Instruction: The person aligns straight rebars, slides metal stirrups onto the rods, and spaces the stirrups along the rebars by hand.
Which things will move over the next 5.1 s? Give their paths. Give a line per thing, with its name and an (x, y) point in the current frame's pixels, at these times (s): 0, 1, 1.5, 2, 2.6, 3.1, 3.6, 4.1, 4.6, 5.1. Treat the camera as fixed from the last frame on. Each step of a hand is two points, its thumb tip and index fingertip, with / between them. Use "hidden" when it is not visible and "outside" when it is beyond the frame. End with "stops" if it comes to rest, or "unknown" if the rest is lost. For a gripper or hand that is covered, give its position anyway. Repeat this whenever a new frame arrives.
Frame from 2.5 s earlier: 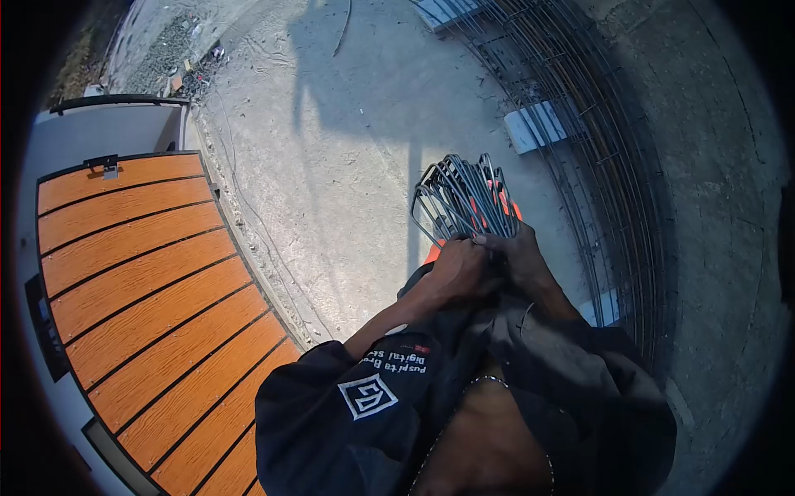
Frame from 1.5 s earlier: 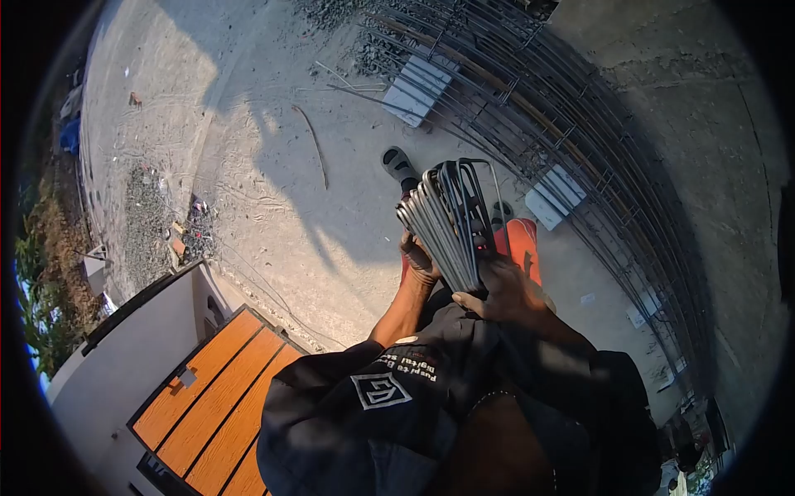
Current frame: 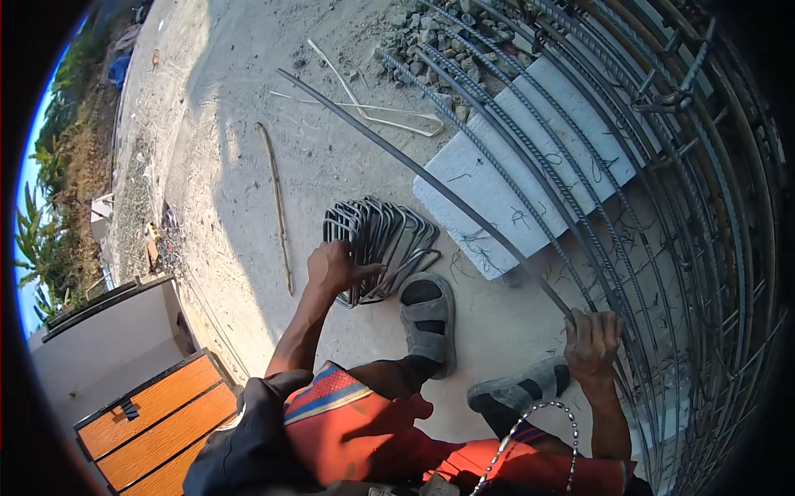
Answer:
bundle of long steel rebars: (559, 198) (559, 198) (556, 196) (562, 215) (579, 243) (572, 313) (581, 326) (618, 327) (598, 364) (527, 360)
long smooth steel rod: (466, 208) (506, 213) (498, 216) (510, 212) (564, 266) (565, 321) (581, 342) (599, 366) stops
left hand: (382, 256)/(348, 265) (427, 111)/(433, 141) (443, 135)/(431, 154) (452, 128)/(412, 96) (497, 202)/(515, 120) (456, 235)/(439, 221) (543, 270)/(555, 263) (583, 247)/(596, 235) (559, 269)/(564, 271) (474, 293)/(472, 297)
right hand: (572, 321)/(578, 311) (614, 350)/(630, 340) (633, 295)/(652, 277) (628, 297)/(648, 279) (595, 322)/(612, 310) (579, 349)/(586, 342) (594, 363)/(609, 361) (643, 362)/(655, 352) (614, 407)/(631, 398) (552, 404)/(568, 399)

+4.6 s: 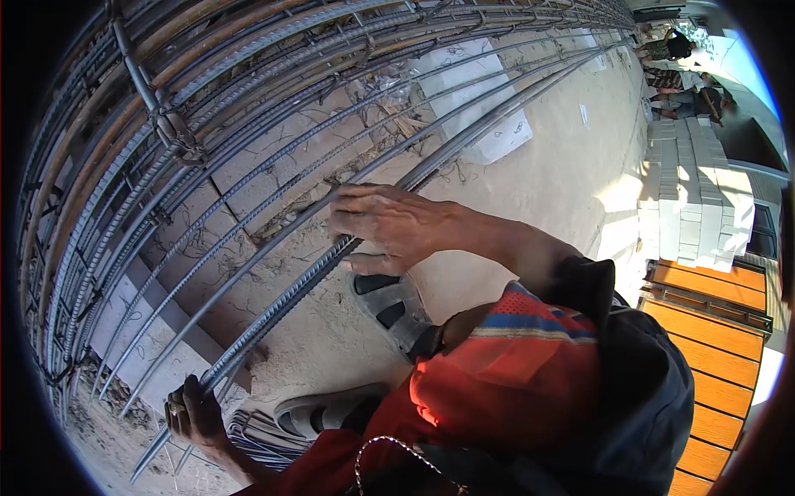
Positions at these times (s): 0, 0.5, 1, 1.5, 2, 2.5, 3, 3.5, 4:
bundle of long steel rebars: (317, 270) (340, 337) (301, 343) (249, 368) (236, 369) (236, 369) (236, 369) (209, 368) (198, 343)
long smooth steel rod: (304, 285) (304, 285) (304, 285) (185, 324) (208, 374) (208, 374) (208, 374) (186, 370) (171, 356)
left hand: (193, 377)/(190, 378) (265, 404)/(266, 409) (253, 385)/(238, 370) (236, 379)/(203, 361) (177, 424)/(172, 438) (86, 382)/(94, 391) (120, 416)/(117, 422) (143, 435)/(146, 411) (128, 424)/(131, 404)
right hand: (349, 262)/(337, 233) (388, 309)/(381, 288) (366, 298)/(353, 275) (332, 190)/(291, 171) (298, 210)/(279, 190) (298, 160)/(299, 151) (346, 134)/(357, 127) (291, 263)/(267, 243) (295, 237)/(277, 216)

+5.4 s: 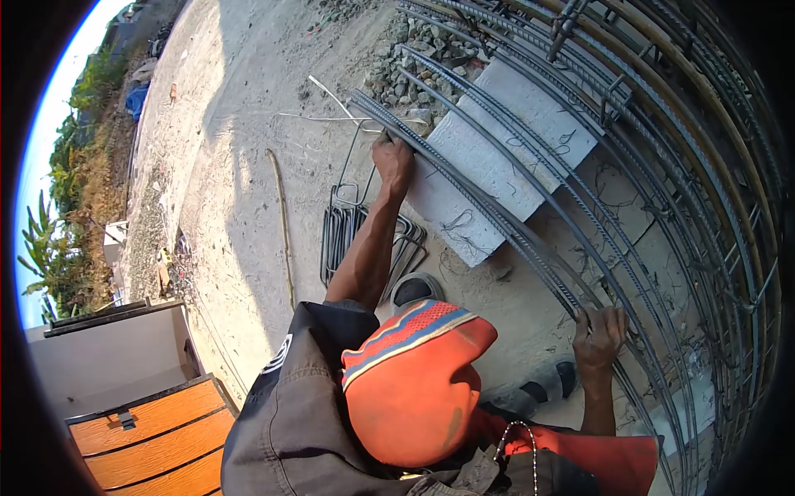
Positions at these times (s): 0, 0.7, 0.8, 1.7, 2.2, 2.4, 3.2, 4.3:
bundle of long steel rebars: (509, 226) (506, 253) (506, 253) (506, 253) (506, 253) (506, 253) (506, 253) (551, 156)
long smooth steel rod: (528, 232) (540, 173) (540, 175) (514, 218) (539, 239) (500, 172) (483, 187) hidden
left hand: (397, 122)/(404, 140) (423, 84)/(422, 78) (414, 82)/(416, 78) (354, 86)/(418, 79) (342, 68)/(370, 84) (361, 65)/(392, 80) (356, 84)/(352, 90) (388, 65)/(426, 64)
right hand: (581, 314)/(590, 312) (606, 277)/(612, 266) (606, 277)/(611, 266) (595, 287)/(620, 269) (574, 292)/(607, 287) (578, 273)/(593, 265) (563, 265)/(579, 263) (571, 230)/(589, 253)

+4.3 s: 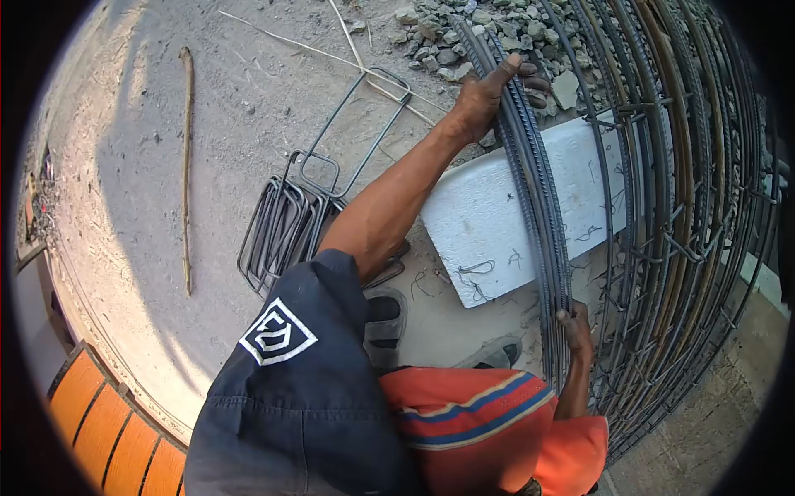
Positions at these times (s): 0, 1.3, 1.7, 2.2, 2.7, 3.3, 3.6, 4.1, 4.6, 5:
single rectangular metal stirrup: (355, 131) (355, 131) (355, 131) (355, 131) (355, 131) (313, 128) (246, 217) (251, 222) hidden hidden
bundle of long steel rebars: (540, 198) (512, 205) (517, 195) (538, 192) (516, 192) (520, 204) (523, 196) (528, 196) stops
left hand: (514, 57)/(527, 73) (465, 37)/(481, 74) (421, 60)/(492, 58) (526, 45)/(530, 66) (475, 93)/(436, 80) (275, 146)/(272, 137) (264, 250)/(253, 238) (242, 248)/(239, 244) (300, 254)/(286, 254) (317, 250)/(282, 229)
right hand: (562, 300)/(559, 312) (556, 272)/(561, 286) (561, 271)/(563, 289) (571, 310)/(546, 302) (544, 313)/(546, 301) stops

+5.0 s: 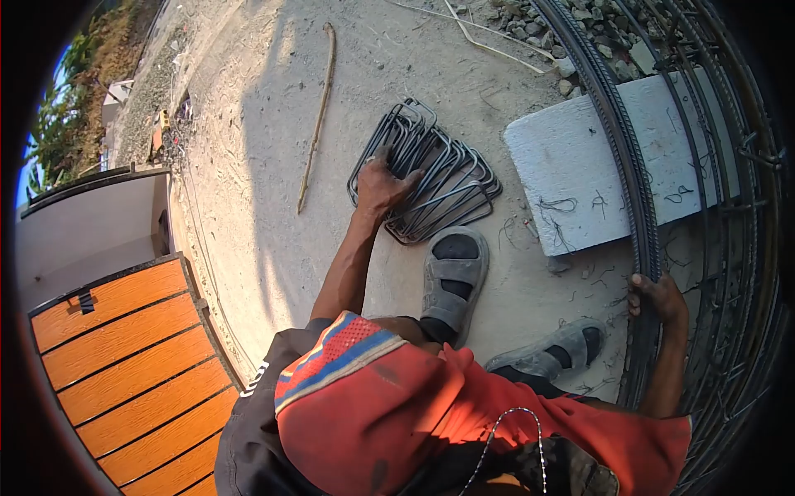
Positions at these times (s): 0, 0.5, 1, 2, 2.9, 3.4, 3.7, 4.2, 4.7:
small bunch of metal stirrups: (389, 151) (375, 170) (363, 179) (341, 125) outside outside outside (455, 5) (453, 4)
bundle of long steel rebars: (634, 180) (635, 182) (636, 187) (637, 189) (583, 164) (579, 176) (570, 173) (568, 182) (561, 184)
left hand: (415, 172)/(390, 150) (374, 158)/(369, 157) (350, 180)/(359, 176) (329, 119)/(333, 119) outside outside outside outside outside
right hand: (633, 277)/(638, 281) (632, 276)/(637, 273) (633, 277)/(638, 271) (631, 280)/(638, 277) (609, 309)/(615, 326) (604, 318)/(610, 332) (600, 320)/(602, 329) (597, 320)/(598, 328) (593, 329)/(597, 331)

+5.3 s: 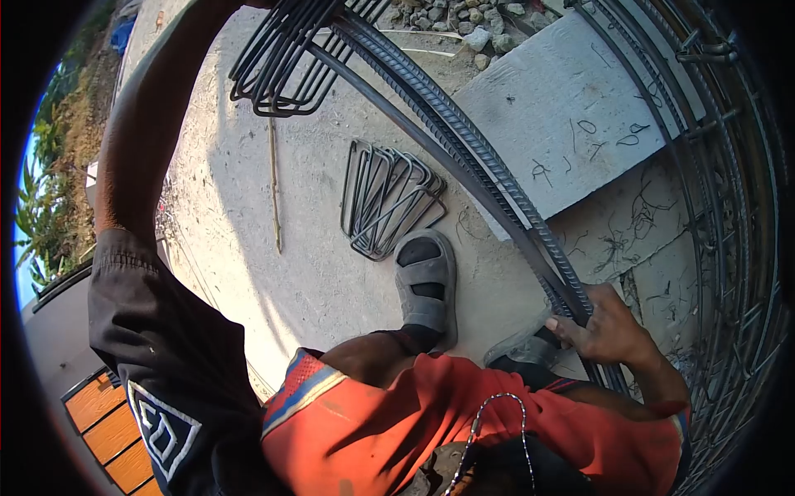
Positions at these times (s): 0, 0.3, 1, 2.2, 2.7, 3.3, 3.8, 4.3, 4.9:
small bunch of metal stirrups: (298, 52) (332, 39) (340, 49) (338, 70) (347, 82) (347, 80) (358, 72) (349, 52) (319, 67)
bundle of long steel rebars: (487, 180) (488, 179) (488, 190) (487, 183) (480, 188) (481, 190) (485, 192) (510, 175) (504, 172)
left hand: outside outside (284, 3)/outside (257, 72)/(262, 62) (290, 62)/(290, 88) (282, 54)/(275, 59) (257, 75)/(300, 65) (285, 60)/(282, 39) (273, 68)/(258, 52)
right hand: (551, 324)/(562, 322) (548, 331)/(559, 329) (538, 333)/(548, 332) (537, 325)/(546, 331) (527, 317)/(540, 322) (529, 317)/(541, 317) (527, 326)/(541, 322) (542, 349)/(560, 339) (535, 344)/(552, 336)

